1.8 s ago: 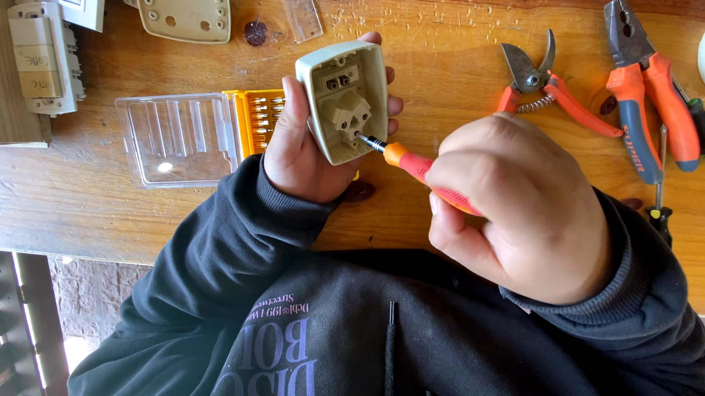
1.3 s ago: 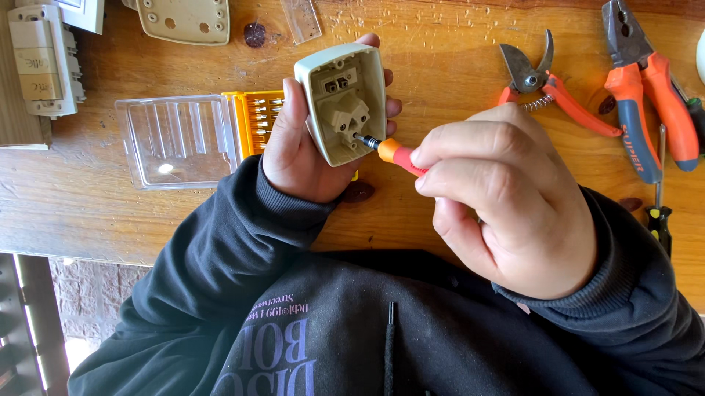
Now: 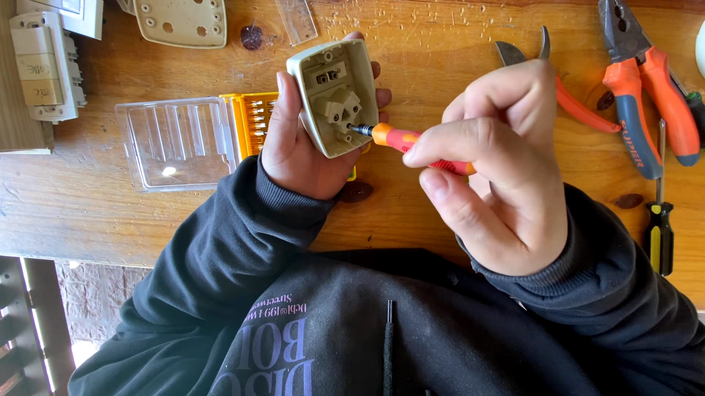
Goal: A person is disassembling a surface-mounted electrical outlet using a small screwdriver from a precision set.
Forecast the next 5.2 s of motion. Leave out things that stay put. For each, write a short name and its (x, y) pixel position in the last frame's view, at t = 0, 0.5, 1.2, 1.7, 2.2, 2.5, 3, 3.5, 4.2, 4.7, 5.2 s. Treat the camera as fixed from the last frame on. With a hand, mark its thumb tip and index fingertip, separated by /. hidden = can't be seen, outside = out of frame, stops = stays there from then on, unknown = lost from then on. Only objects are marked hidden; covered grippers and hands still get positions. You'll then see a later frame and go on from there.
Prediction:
beige surface-mounted outlet housing: (334, 97) (333, 97) (330, 96) (328, 96) (352, 105) (365, 122) (374, 126) stops
red and orange precision screwdriver: (413, 144) (411, 137) (409, 125) (409, 128) (437, 108) (427, 89) (437, 95) (438, 87) (448, 87) (449, 89) (456, 114)
left hand: (280, 76)/(353, 42) (280, 76)/(352, 41) (278, 76)/(347, 41) (277, 75)/(346, 42) (308, 89)/(380, 79) (327, 104)/(373, 69) (333, 108)/(400, 95) stops
right hand: (439, 169)/(410, 155) (452, 154)/(453, 142) (439, 146)/(474, 101) (445, 145)/(450, 146) (446, 120)/(489, 64) (451, 100)/(476, 42) (465, 101)/(490, 67) (474, 89)/(484, 54) (479, 80)/(541, 39) (463, 74)/(507, 27) (483, 108)/(457, 66)

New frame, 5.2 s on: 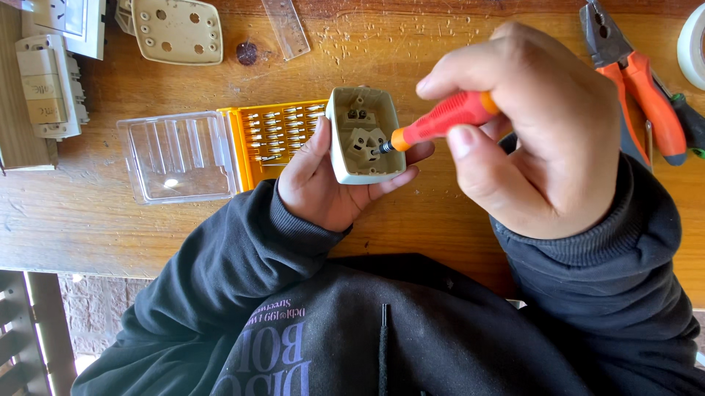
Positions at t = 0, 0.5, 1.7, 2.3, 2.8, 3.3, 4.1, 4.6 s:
beige surface-mounted outlet housing: (366, 135) (365, 134) (367, 135) (366, 135) (366, 136) (337, 112) (293, 7) outside
red and orange precision screwdriver: (435, 124) (426, 108) (416, 102) (410, 100) (421, 108) (417, 84) (345, 125) (349, 115)
left hand: (323, 121)/(388, 109) (323, 121)/(387, 110) (327, 119)/(387, 107) (325, 120)/(387, 107) (324, 121)/(386, 109) (307, 104)/(344, 80) outside outside
right hand: (458, 118)/(435, 79) (457, 98)/(430, 60) (440, 90)/(420, 40) (425, 88)/(437, 62) (446, 95)/(473, 70) (454, 70)/(461, 27) (361, 148)/(342, 113) (354, 130)/(349, 113)

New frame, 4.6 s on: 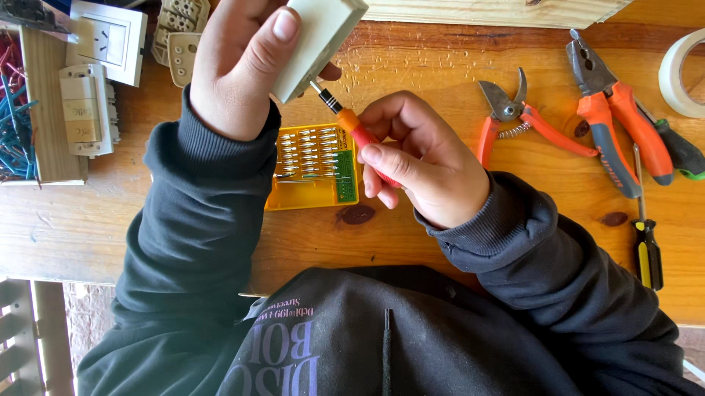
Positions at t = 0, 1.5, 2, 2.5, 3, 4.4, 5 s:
beige surface-mounted outlet housing: (315, 38) (281, 89) (314, 131) (314, 127) (310, 127) (317, 130) (319, 131)
red and orange precision screwdriver: (361, 135) (379, 151) (400, 175) (396, 169) (392, 171) (397, 153) (389, 152)
left hand: (291, 16)/(320, 2) (226, 66)/(297, 51) (261, 109)/(329, 90) (269, 114)/(319, 89) (270, 119)/(308, 86) (279, 121)/(312, 89) (283, 120)/(314, 92)
right hand: (366, 148)/(361, 133) (385, 160)/(381, 142) (394, 178)/(399, 160) (392, 171)/(392, 156) (388, 174)/(386, 157) (410, 156)/(424, 120) (411, 170)/(398, 154)

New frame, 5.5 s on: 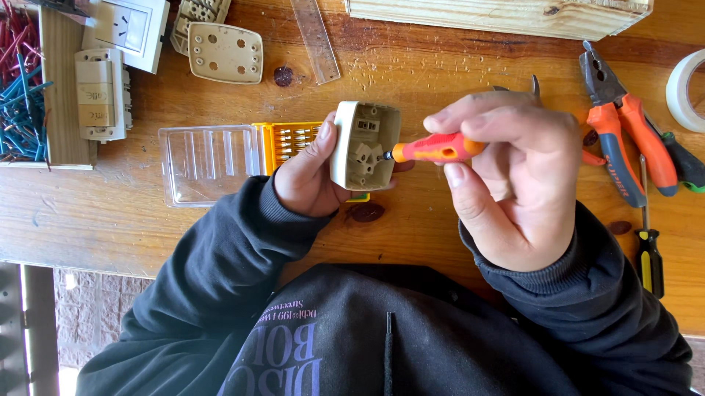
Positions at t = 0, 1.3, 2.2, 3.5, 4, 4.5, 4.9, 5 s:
beige surface-mounted outlet housing: (365, 146) (384, 163) (384, 165) (384, 164) (383, 160) (381, 159) (379, 161) (373, 161)
red and orange precision screwdriver: (427, 150) (424, 164) (468, 138) (428, 174) (428, 176) (418, 170) (420, 174) (444, 175)
left hand: (331, 126)/(381, 116) (349, 139)/(406, 143) (349, 142)/(408, 140) (352, 145)/(405, 140) (350, 145)/(399, 137) (349, 141)/(401, 135) (344, 141)/(398, 135) (339, 144)/(381, 118)
right hand: (457, 163)/(476, 133) (433, 171)/(437, 138) (476, 140)/(496, 95) (445, 184)/(429, 152) (447, 182)/(428, 168) (426, 182)/(456, 152) (426, 184)/(431, 170) (453, 185)/(482, 166)

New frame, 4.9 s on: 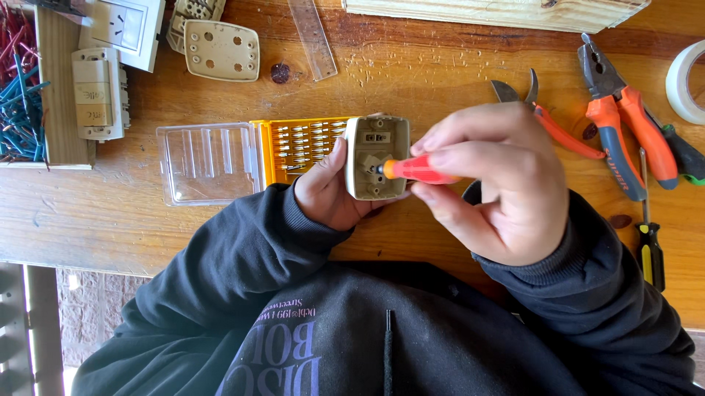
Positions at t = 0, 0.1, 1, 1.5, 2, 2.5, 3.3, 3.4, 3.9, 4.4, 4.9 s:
beige surface-mounted outlet housing: (377, 157) (371, 157) (367, 154) (369, 157) (354, 147) (351, 145) (310, 158) (310, 162) (309, 154) (325, 146) (322, 144)
red and orange precision screwdriver: (416, 168) (440, 169) (399, 173) (407, 177) (410, 171) (406, 178) (382, 198) (381, 204) (373, 186) (377, 188) (389, 175)
left hand: (341, 137)/(395, 131) (336, 141)/(378, 114) (328, 140)/(378, 117) (334, 142)/(378, 114) (321, 138)/(351, 105) (312, 131)/(354, 102) (272, 184)/(315, 115) (275, 192)/(312, 119) (265, 164)/(321, 108) (275, 133)/(337, 97) (291, 142)/(328, 98)
right hand: (422, 178)/(428, 165) (449, 179)/(477, 160) (424, 208)/(410, 192) (408, 211)/(385, 191) (402, 181)/(410, 161) (407, 184)/(393, 175) (372, 210)/(371, 179) (372, 207)/(368, 183) (382, 187)/(362, 174) (389, 195)/(369, 183) (384, 180)/(381, 166)

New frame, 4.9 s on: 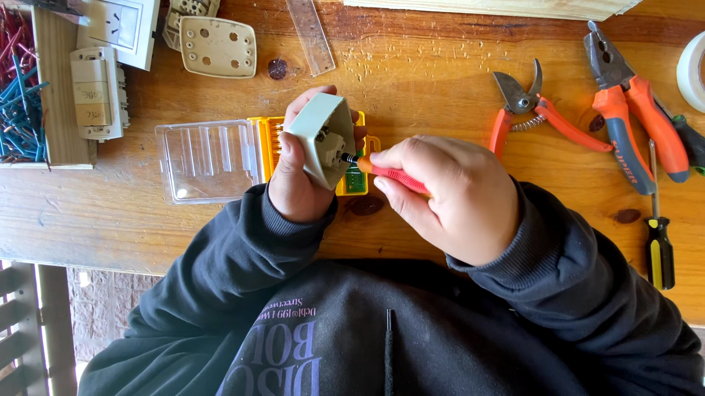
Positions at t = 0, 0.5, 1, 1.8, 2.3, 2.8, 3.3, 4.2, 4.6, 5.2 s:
beige surface-mounted outlet housing: (319, 141) (302, 145) (313, 137) (338, 143) (337, 158) (330, 166) (316, 129) (304, 122) (295, 124) (285, 127)
red and orange precision screwdriver: (387, 172) (384, 168) (384, 175) (410, 152) (415, 161) (410, 187) (431, 151) (458, 123) (455, 126) (445, 124)
left hand: (287, 140)/(325, 94) (276, 168)/(305, 94) (262, 126)/(327, 85) (287, 118)/(366, 113) (301, 139)/(353, 100) (309, 182)/(342, 108) (348, 164)/(285, 78) (246, 108)/(313, 83) (236, 119)/(306, 82) (233, 112)/(278, 97)
right hand: (382, 177)/(378, 163) (385, 174)/(370, 166) (384, 175)/(376, 151) (416, 157)/(406, 135) (422, 158)/(404, 140) (416, 192)/(413, 162) (438, 149)/(427, 133) (463, 126)/(458, 107) (457, 130)/(454, 109) (444, 127)/(442, 109)

